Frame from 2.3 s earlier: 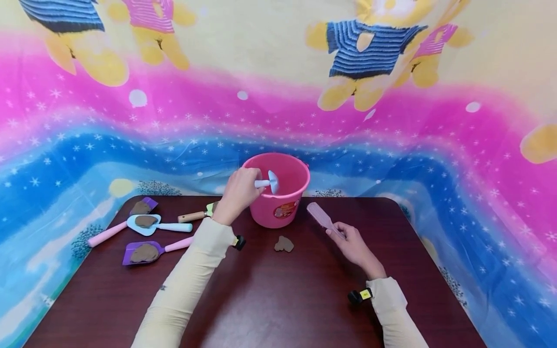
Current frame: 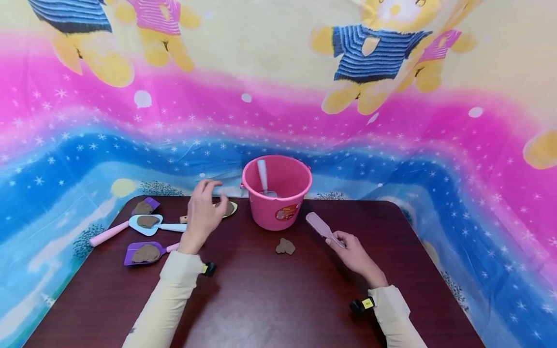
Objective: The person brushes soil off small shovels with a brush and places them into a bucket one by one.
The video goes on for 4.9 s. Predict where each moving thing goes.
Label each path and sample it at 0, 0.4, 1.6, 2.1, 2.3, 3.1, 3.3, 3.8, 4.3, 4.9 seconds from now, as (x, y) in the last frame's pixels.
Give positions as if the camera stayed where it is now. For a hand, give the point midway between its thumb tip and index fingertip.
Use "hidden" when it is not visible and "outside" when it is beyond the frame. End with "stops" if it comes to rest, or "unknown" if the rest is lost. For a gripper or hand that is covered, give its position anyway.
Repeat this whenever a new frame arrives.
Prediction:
mauve cleaning brush: (324, 230) (322, 231) (320, 234) (318, 237) (316, 238) (297, 243) (293, 241) (284, 232) (273, 234) (284, 231)
purple shovel with pink handle: (161, 250) (155, 250) (153, 254) (150, 261) (149, 264) (227, 262) (243, 255) (261, 239) (257, 233) (253, 234)
flat brown soil clump: (146, 253) (146, 253) (153, 244) (154, 249) (154, 252) (238, 253) (253, 246) (271, 236) (279, 225) (282, 219)
left hand: (225, 189) (195, 226) (161, 267) (145, 279) (143, 282) (218, 272) (234, 264) (251, 249) (253, 243) (247, 242)
right hand: (330, 243) (329, 244) (327, 246) (325, 250) (323, 251) (304, 256) (301, 256) (289, 249) (279, 249) (290, 246)

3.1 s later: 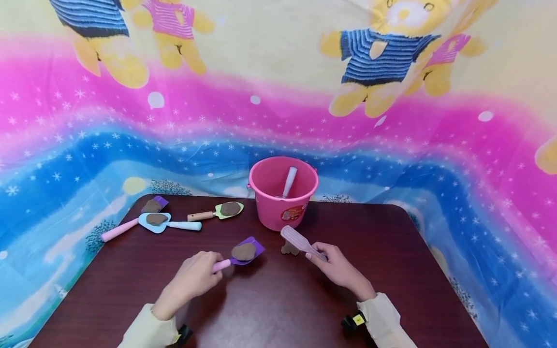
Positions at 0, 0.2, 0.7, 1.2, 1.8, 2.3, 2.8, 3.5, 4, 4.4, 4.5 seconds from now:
mauve cleaning brush: (302, 244) (298, 242) (289, 232) (278, 234) (290, 231) (293, 229) (295, 226) (281, 233) stops
purple shovel with pink handle: (233, 260) (249, 253) (267, 238) (263, 231) (259, 233) (256, 235) (258, 233) (263, 233) stops
flat brown soil clump: (244, 251) (259, 245) (276, 235) (285, 225) (287, 218) (281, 225) (292, 230) (310, 238) stops
left hand: (223, 270) (240, 263) (257, 248) (259, 242) (253, 241) (251, 242) (252, 241) (259, 243) stops
right hand: (309, 257) (306, 257) (295, 248) (284, 249) (295, 246) (301, 242) (301, 241) (286, 250) (285, 252) (287, 257) (288, 258)

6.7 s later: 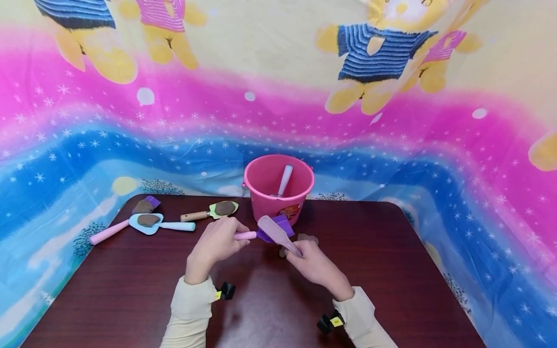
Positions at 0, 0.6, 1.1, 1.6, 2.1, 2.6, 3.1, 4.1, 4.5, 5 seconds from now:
mauve cleaning brush: (278, 235) (281, 236) (287, 233) (297, 229) (304, 226) (292, 230) (280, 237) (294, 228) (300, 225) (308, 223)
right hand: (288, 258) (290, 260) (298, 255) (306, 251) (315, 248) (303, 252) (289, 260) (305, 251) (310, 248) (318, 246)

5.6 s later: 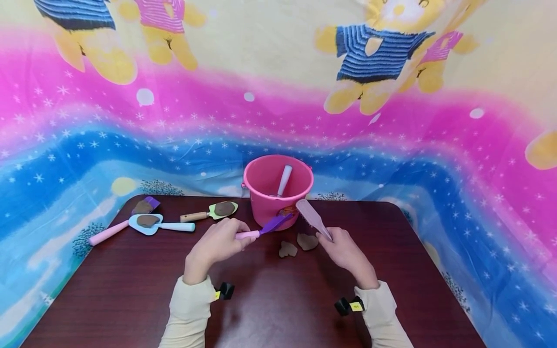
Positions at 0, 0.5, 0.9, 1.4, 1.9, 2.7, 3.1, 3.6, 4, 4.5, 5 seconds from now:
mauve cleaning brush: (313, 218) (313, 219) (311, 218) (306, 220) (296, 223) (291, 222) (297, 220) (302, 217) (308, 214) (311, 212) (285, 226)
purple shovel with pink handle: (262, 232) (267, 231) (270, 231) (274, 231) (273, 226) (274, 223) (269, 220) stops
left hand: (253, 243) (259, 243) (264, 241) (268, 242) (267, 239) (269, 231) (265, 228) (262, 227) (261, 227) (263, 228) (265, 230)
right hand: (324, 241) (323, 241) (321, 242) (318, 243) (305, 247) (301, 249) (304, 245) (308, 242) (315, 238) (316, 236) (289, 249)

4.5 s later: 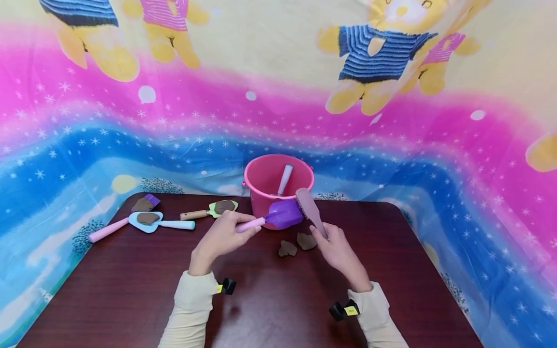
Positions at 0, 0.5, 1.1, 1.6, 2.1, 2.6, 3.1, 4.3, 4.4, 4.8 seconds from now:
mauve cleaning brush: (312, 212) (286, 225) (285, 225) (294, 220) (299, 215) (305, 213) (311, 212) (285, 221) (285, 222) (292, 218)
right hand: (317, 235) (289, 248) (289, 248) (299, 245) (304, 242) (310, 238) (315, 236) (290, 246) (288, 246) (297, 243)

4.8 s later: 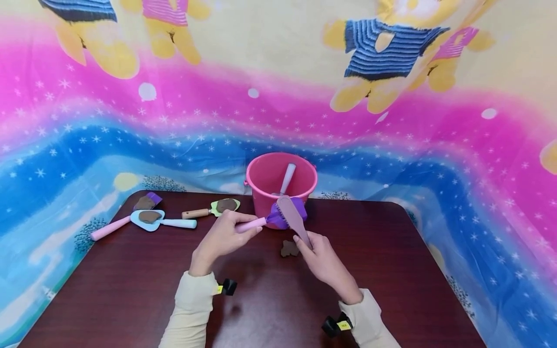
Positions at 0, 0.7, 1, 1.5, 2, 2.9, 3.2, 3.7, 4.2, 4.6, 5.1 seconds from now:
mauve cleaning brush: (295, 219) (308, 213) (315, 212) (321, 209) (297, 216) (300, 217) (304, 215) (308, 213) (317, 211) (324, 210) (331, 212)
right hand: (299, 245) (312, 238) (318, 236) (323, 232) (302, 243) (304, 241) (307, 240) (311, 238) (321, 235) (329, 232) (337, 232)

